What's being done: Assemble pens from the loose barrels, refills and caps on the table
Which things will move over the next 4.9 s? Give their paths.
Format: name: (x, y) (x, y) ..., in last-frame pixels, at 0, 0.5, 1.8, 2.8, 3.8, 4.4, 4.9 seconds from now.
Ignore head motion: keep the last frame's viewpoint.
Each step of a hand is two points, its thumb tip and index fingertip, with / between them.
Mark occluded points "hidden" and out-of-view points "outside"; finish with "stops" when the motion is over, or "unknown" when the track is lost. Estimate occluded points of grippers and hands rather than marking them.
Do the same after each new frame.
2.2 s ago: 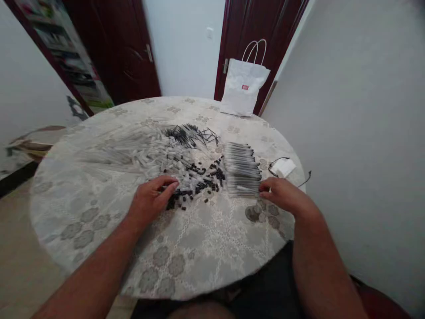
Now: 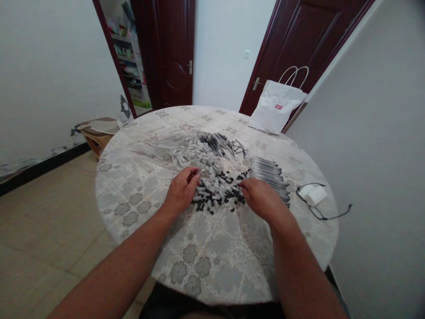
translucent pen barrel: hidden hidden hidden (203, 172) (204, 165) (201, 160) (202, 161)
thin black ink refill: hidden (235, 157) (219, 176) (229, 177) (233, 167) (221, 170) (220, 171)
left hand: (200, 177)/(200, 171) (199, 176)/(203, 173) (200, 174)/(201, 172) (207, 177)/(210, 174) (212, 164)/(214, 162) (206, 161)/(201, 160) (211, 164)/(208, 162)
right hand: (244, 189)/(241, 190) (242, 167)/(239, 164) (220, 186)/(216, 183) (235, 182)/(236, 186) (241, 177)/(235, 170) (232, 181)/(226, 176) (232, 181)/(227, 177)

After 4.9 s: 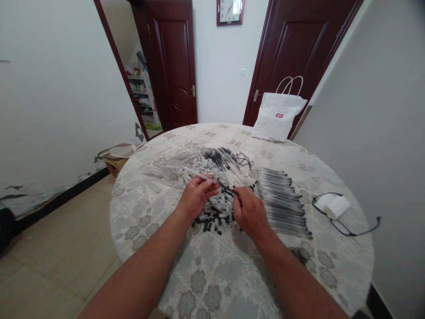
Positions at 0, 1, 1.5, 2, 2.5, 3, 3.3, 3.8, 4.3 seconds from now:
translucent pen barrel: (205, 179) (210, 183) (208, 182) (208, 182) (208, 182) (215, 186) stops
small black pen cap: hidden hidden hidden (215, 226) (215, 239) (231, 193) stops
left hand: (214, 182)/(211, 180) (210, 180)/(211, 180) (208, 181)/(207, 180) (209, 181)/(208, 181) (211, 182)/(209, 181) (222, 189)/(221, 188) (224, 189)/(225, 189) stops
right hand: (237, 197)/(231, 193) (240, 195)/(237, 195) (221, 225)/(219, 223) (217, 228)/(218, 227) (219, 239)/(221, 241) (233, 198)/(232, 200) stops

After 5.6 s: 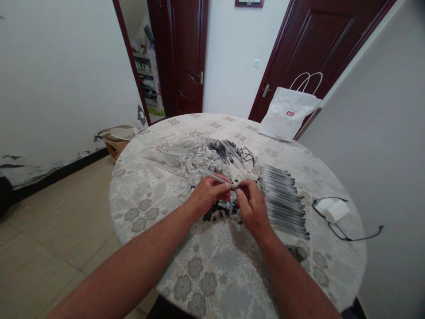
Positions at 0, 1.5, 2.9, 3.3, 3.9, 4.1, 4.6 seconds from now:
translucent pen barrel: (220, 179) (223, 182) (229, 178) (224, 181) (214, 185) (214, 185) (218, 189)
left hand: (232, 186)/(230, 185) (234, 189)/(233, 188) (210, 177)/(210, 174) (210, 176)/(210, 175) (206, 171)/(208, 172) (206, 172)/(208, 172) (215, 181)/(218, 179)
right hand: (239, 190)/(238, 189) (240, 186)/(236, 197) (254, 183)/(249, 182) (239, 190)/(236, 188) (225, 198)/(221, 193) (224, 197)/(220, 197) (231, 205)/(231, 208)

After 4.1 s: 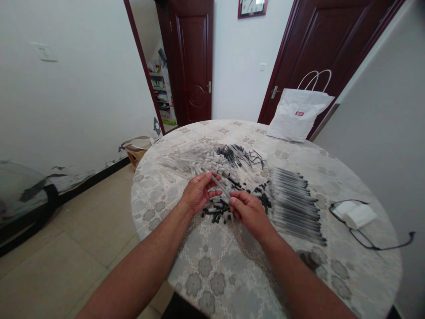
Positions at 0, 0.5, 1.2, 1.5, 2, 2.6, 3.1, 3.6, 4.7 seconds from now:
translucent pen barrel: (222, 188) (225, 191) (293, 225) (292, 226) (293, 226) hidden hidden hidden hidden
left hand: (214, 175)/(216, 176) (222, 183)/(225, 182) (231, 194)/(231, 192) (226, 188)/(227, 186) (199, 169)/(199, 169) (178, 175)/(183, 168) (177, 179)/(181, 168) (190, 181)/(192, 175) (204, 197)/(203, 193)
right hand: (231, 199)/(228, 199) (238, 207)/(238, 210) (317, 237)/(315, 237) (315, 236)/(312, 236) (311, 227)/(309, 227) (245, 229)/(244, 233) (234, 220)/(232, 219) (234, 216)/(232, 216) (232, 220)/(230, 222)

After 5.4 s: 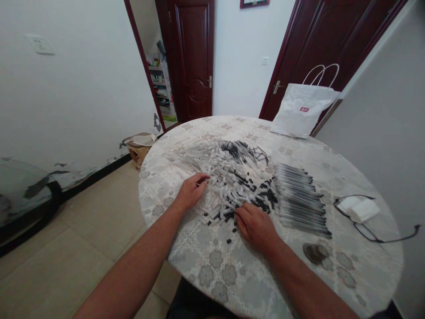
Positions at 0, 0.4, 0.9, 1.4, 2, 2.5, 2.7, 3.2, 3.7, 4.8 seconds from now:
translucent pen barrel: (203, 179) (201, 177) (199, 161) (213, 163) (208, 164) (209, 167) (213, 169) (216, 171) (219, 172) (222, 171)
thin black ink refill: hidden hidden hidden hidden (238, 175) (243, 179) (242, 181) (246, 179) (244, 179) hidden
left hand: (206, 183)/(210, 179) (208, 178)/(209, 177) (207, 173)/(207, 168) (218, 167)/(219, 167) (218, 168)/(216, 168) (219, 168)/(217, 171) (220, 168)/(218, 171) (221, 168)/(217, 170) (224, 169)/(220, 171) (219, 168)/(220, 170)
right hand: (238, 215)/(235, 216) (223, 245)/(225, 246) (237, 220)/(234, 221) (258, 197)/(254, 195) (241, 178)/(245, 181) (252, 184)/(252, 187) (253, 188)/(251, 189) (271, 182)/(267, 184) (267, 182)/(264, 183) (264, 206)/(261, 207)

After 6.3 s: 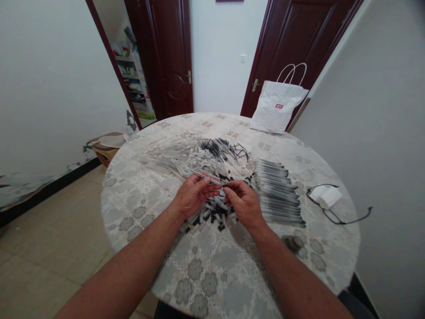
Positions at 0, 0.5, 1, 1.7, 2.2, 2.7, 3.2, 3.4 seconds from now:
left hand: (211, 179)/(209, 178) (214, 182)/(211, 181) (216, 185)/(216, 185) (217, 185)/(217, 186) (217, 185)/(216, 185) (217, 185)/(216, 185) (212, 180)/(210, 180) (213, 181)/(210, 180)
right hand: (225, 189)/(226, 187) (224, 191)/(225, 188) (231, 187)/(227, 195) (227, 191)/(227, 194) (229, 189)/(228, 198) (228, 190)/(226, 198) (232, 188)/(232, 200) (235, 187)/(233, 200)

